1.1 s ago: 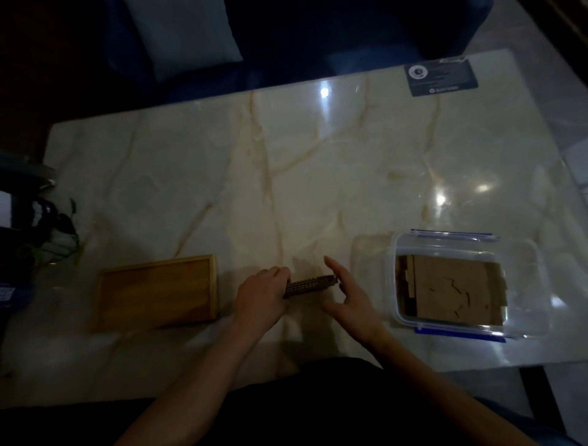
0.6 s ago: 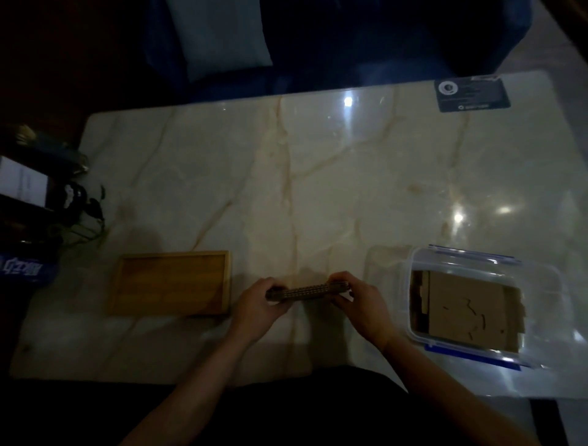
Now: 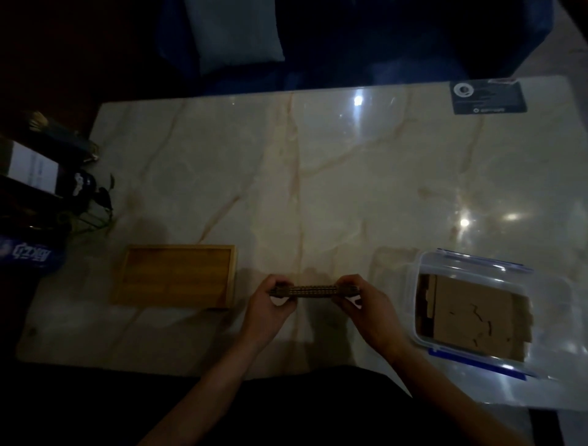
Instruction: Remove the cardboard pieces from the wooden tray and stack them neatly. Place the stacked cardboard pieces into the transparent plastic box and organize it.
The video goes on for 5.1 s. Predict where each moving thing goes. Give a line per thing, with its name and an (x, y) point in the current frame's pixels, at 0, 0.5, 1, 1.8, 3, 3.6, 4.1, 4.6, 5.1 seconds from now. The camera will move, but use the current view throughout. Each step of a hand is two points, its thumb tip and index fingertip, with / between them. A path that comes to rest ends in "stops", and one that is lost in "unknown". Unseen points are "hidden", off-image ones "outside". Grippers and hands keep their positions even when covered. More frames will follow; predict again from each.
stack of brown cardboard pieces: (315, 291) (320, 299) (323, 309) (307, 365) (491, 338) (474, 314) (473, 314) (478, 316) (483, 317)
left hand: (294, 301)/(291, 286) (294, 308)/(297, 292) (296, 316)/(298, 303) (273, 352)/(275, 344) (445, 323)/(445, 314) (446, 301)/(423, 288) (453, 309)/(423, 289) (473, 298)/(428, 273) (491, 303)/(436, 282)
right hand: (332, 298)/(334, 288) (337, 311)/(339, 300) (345, 317)/(342, 310) (326, 380)/(333, 354) (519, 348)/(528, 325) (501, 314)/(506, 313) (502, 315)/(507, 313) (492, 316)/(523, 294) (495, 324)/(503, 301)

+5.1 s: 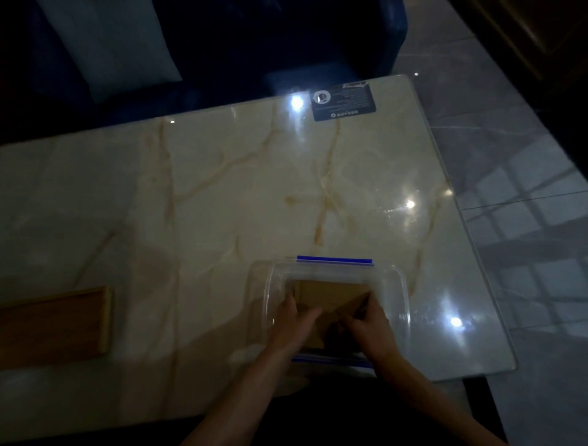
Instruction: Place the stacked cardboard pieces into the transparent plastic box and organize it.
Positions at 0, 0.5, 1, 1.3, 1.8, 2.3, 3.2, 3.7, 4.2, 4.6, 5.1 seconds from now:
left hand: (326, 303)/(297, 288) (322, 310)/(305, 298) (319, 313)/(307, 299) (321, 315)/(303, 295) (342, 305)/(333, 270) (339, 303)/(330, 273) (296, 299)/(297, 286) (301, 305)/(298, 301) (308, 296)/(287, 278) (340, 304)/(332, 270) (339, 309)/(335, 274)
right hand: (341, 320)/(353, 295) (345, 320)/(353, 301) (346, 316)/(353, 301) (346, 321)/(356, 298) (344, 365)/(377, 300) (347, 351)/(382, 278) (351, 293)/(367, 264) (348, 302)/(348, 297) (346, 308)/(359, 275) (338, 351)/(364, 292) (337, 349)/(362, 294)

